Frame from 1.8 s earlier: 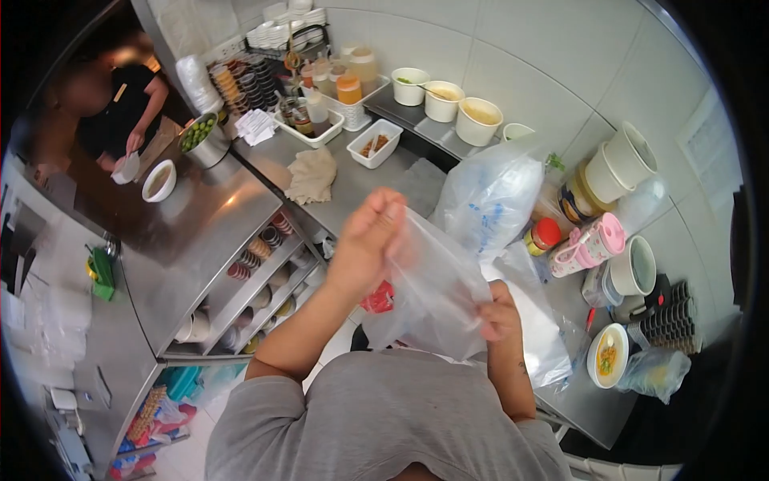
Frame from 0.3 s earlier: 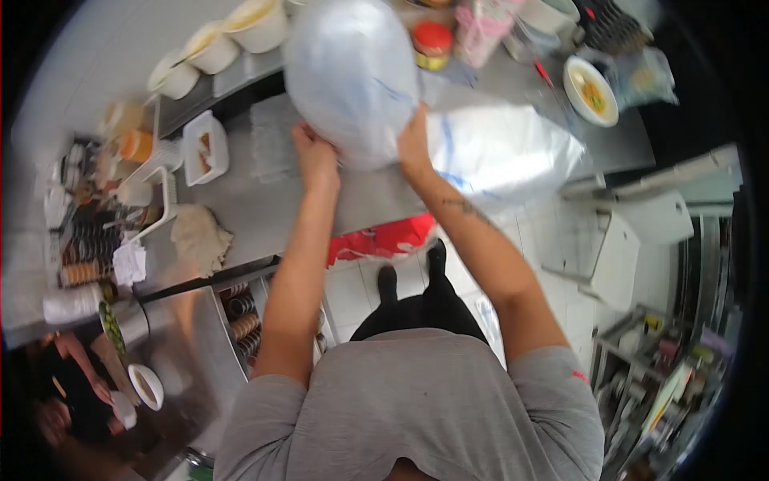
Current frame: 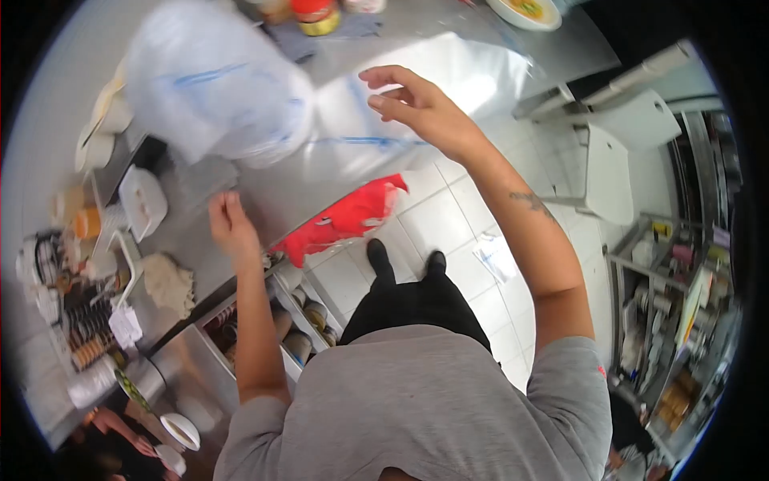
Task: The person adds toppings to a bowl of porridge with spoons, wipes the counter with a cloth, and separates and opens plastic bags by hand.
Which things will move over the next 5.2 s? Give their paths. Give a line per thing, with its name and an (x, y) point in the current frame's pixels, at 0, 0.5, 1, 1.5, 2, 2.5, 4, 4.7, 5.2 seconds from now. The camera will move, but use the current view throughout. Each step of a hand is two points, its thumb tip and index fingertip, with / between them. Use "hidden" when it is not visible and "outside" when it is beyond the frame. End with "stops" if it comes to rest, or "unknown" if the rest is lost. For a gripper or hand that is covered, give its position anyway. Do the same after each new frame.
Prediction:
bunch of clear plastic bags: (495, 256) (495, 256) (498, 255) (483, 227) (490, 260) (432, 281) (207, 102) (326, 160) (298, 200)
left hand: (229, 196)/(232, 195) (430, 269)/(424, 270) (425, 255)/(425, 254) (431, 256)/(430, 255) (494, 235)/(505, 202) (430, 243)/(422, 233) (136, 103)/(151, 103) (228, 112)/(239, 116) (179, 135)/(171, 131)
right hand: (375, 98)/(367, 83) (515, 242)/(514, 244) (477, 248)/(484, 263) (479, 242)/(481, 241) (517, 274)/(516, 268) (457, 277)/(448, 251) (154, 17)/outside (298, 69)/(305, 67) (313, 93)/(322, 85)

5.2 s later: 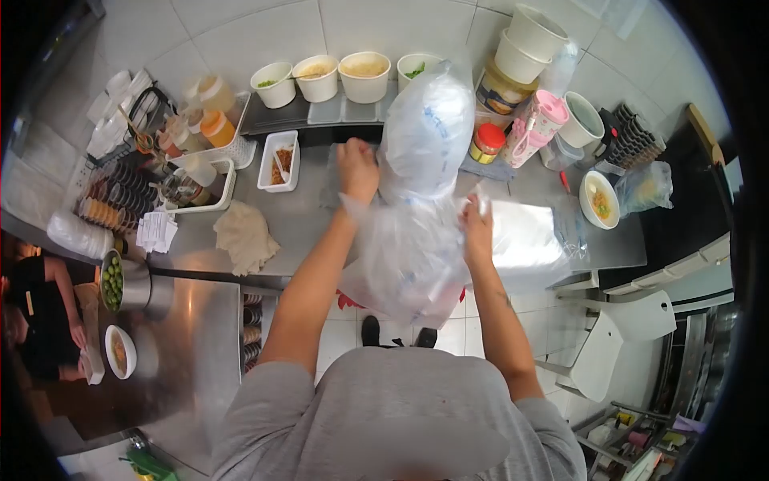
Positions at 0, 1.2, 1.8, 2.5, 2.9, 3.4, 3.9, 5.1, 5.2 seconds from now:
bunch of clear plastic bags: (411, 259) (481, 242) (441, 309) (454, 289) (456, 287) (453, 275) (447, 271) (426, 246) (417, 256)
left hand: (371, 152)/(367, 144) (467, 233)/(467, 200) (442, 255)/(438, 235) (433, 229)/(427, 224) (450, 233)/(443, 229) (431, 176)/(427, 189) (338, 159)/(360, 183) (376, 159)/(373, 154) (365, 172)/(360, 160)
right hand: (469, 201)/(470, 198) (537, 181)/(522, 169) (476, 231)/(470, 209) (486, 214)/(485, 184) (519, 192)/(501, 181) (470, 198)/(458, 196) (472, 253)/(469, 252) (445, 171)/(443, 172) (451, 169)/(451, 168)

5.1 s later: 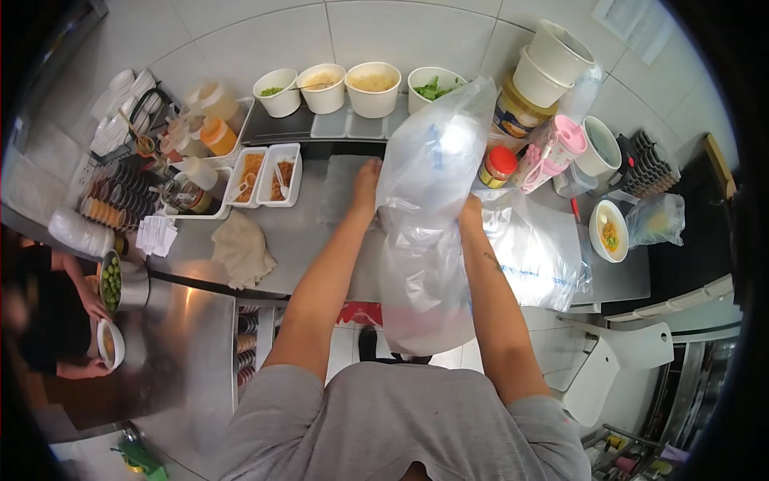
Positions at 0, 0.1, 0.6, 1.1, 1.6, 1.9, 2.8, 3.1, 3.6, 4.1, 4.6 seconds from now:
bunch of clear plastic bags: (427, 271) (417, 279) (394, 290) (405, 297) (397, 310) (395, 298) (426, 179) (406, 217) (427, 274) (437, 326) (441, 303)
left hand: (381, 177)/(378, 170) (368, 191)/(364, 178) (390, 249)/(392, 237) (387, 245)/(382, 248) (396, 244)/(392, 247) (357, 225)/(360, 234) (370, 160)/(372, 159) (379, 177)/(380, 180) (303, 145)/(314, 150) (439, 255)/(428, 251) (416, 244)/(412, 242)
right hand: (452, 194)/(450, 194) (459, 192)/(458, 191) (463, 216)/(449, 212) (425, 277)/(419, 262) (409, 261)/(405, 241) (426, 271)/(415, 246) (438, 166)/(435, 164) (434, 185)/(430, 188) (498, 202)/(488, 191) (477, 254)/(474, 205) (436, 265)/(429, 222)

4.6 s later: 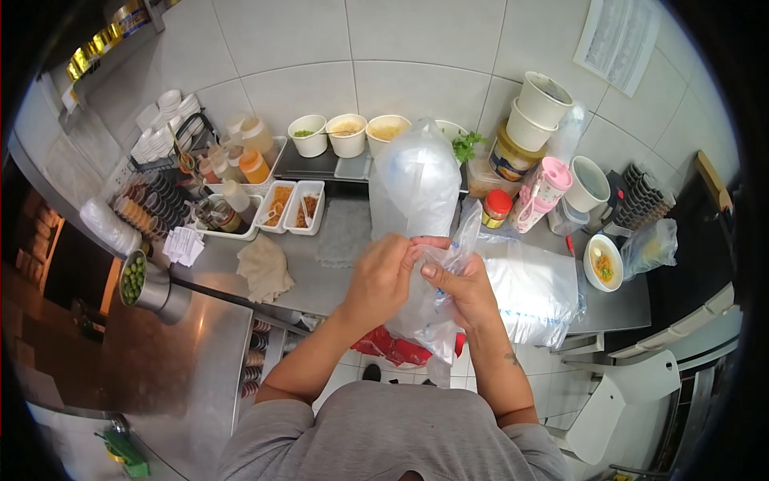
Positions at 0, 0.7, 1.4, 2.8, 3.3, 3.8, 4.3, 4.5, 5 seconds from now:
bunch of clear plastic bags: (433, 301) (480, 206) (419, 210) (412, 193) (412, 193) (412, 193) hidden hidden hidden
clear plastic bags with blue print: (531, 291) (531, 291) (531, 291) (432, 322) (397, 320) (432, 296) (425, 212) (417, 238) (428, 313)
left hand: (413, 252)/(410, 251) (370, 176)/(377, 193) (379, 217)/(375, 215) (409, 270)/(406, 268) (398, 263)/(396, 264) (384, 261)/(386, 273) (376, 202)/(377, 209) (380, 224)/(381, 221) (383, 257)/(369, 236)
right hand: (427, 265)/(424, 236) (477, 131)/(467, 119) (436, 219)/(428, 217) (439, 280)/(437, 263) (432, 270)/(422, 258) (518, 236)/(505, 221) (452, 228)/(450, 217) (442, 245)/(441, 240) (436, 269)/(429, 269)

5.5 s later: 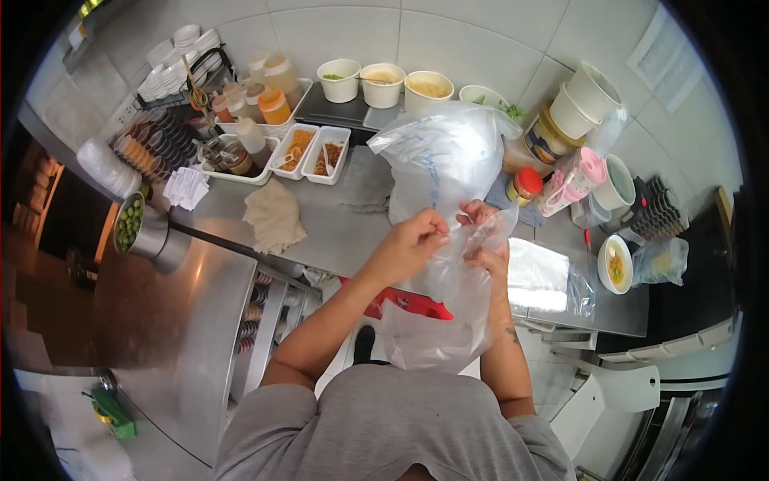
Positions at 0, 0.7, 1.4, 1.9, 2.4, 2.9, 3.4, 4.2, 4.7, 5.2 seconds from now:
clear plastic bags with blue print: (447, 295) (432, 308) (501, 160) (453, 176) (449, 170) (456, 172) stops
thin clear plastic bags: (538, 277) (538, 277) (538, 277) (538, 277) (538, 277) (510, 268) (466, 288) (382, 334) (456, 290) (447, 370)
beige cloth: (274, 216) (274, 216) (274, 216) (274, 216) (274, 216) (384, 254) (326, 230) stops
left hand: (449, 242)/(443, 235) (425, 220)/(421, 229) (401, 140)/(400, 155) (410, 187)/(404, 188) (389, 211)/(394, 201) (392, 285)/(406, 270) (452, 260)/(447, 259) (394, 198)/(394, 196) (392, 273)/(397, 280) (440, 297)/(437, 295)
right hand: (473, 252)/(479, 219) (457, 258)/(451, 228) (503, 139)/(495, 126) (483, 191)/(472, 191) (472, 202)/(476, 199) (499, 262)/(501, 266) (463, 287)/(469, 285) (384, 368)/(376, 314) (465, 297)/(465, 278) (464, 325)/(463, 270)

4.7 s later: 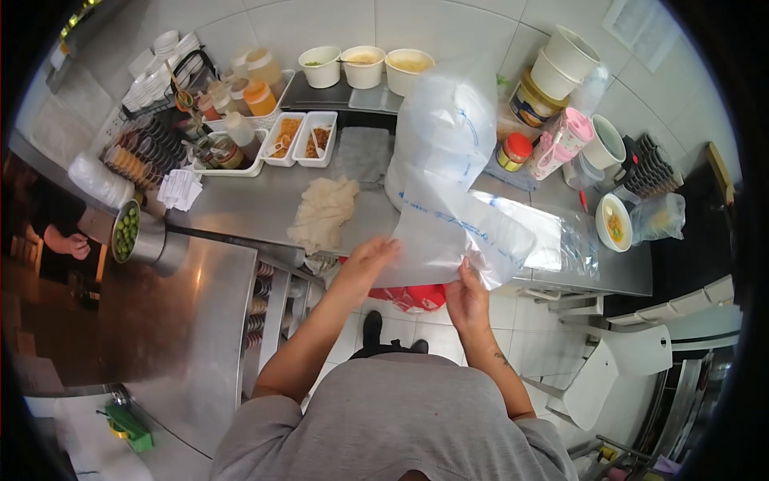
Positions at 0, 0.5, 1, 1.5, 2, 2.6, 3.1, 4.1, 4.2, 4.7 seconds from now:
thin clear plastic bags: (457, 234) (462, 291) (429, 269) (417, 243) (505, 209) (456, 177) (437, 208) (397, 255) (396, 256) (400, 229)
left hand: (391, 242)/(397, 249) (442, 254)/(439, 252) (440, 213)/(438, 209) (444, 193)/(436, 196) (443, 206)/(444, 216) (402, 148)/(405, 152) (395, 159)/(393, 156) (437, 236)/(433, 237) (437, 252)/(433, 250) (409, 208)/(402, 210)
right hand: (468, 259)/(465, 241) (470, 282)/(462, 229) (464, 206)/(451, 200) (490, 205)/(463, 195) (552, 214)/(531, 197) (464, 159)/(459, 154) (464, 174)/(457, 175) (456, 234)/(455, 212) (459, 233)/(458, 204) (428, 219)/(426, 200)

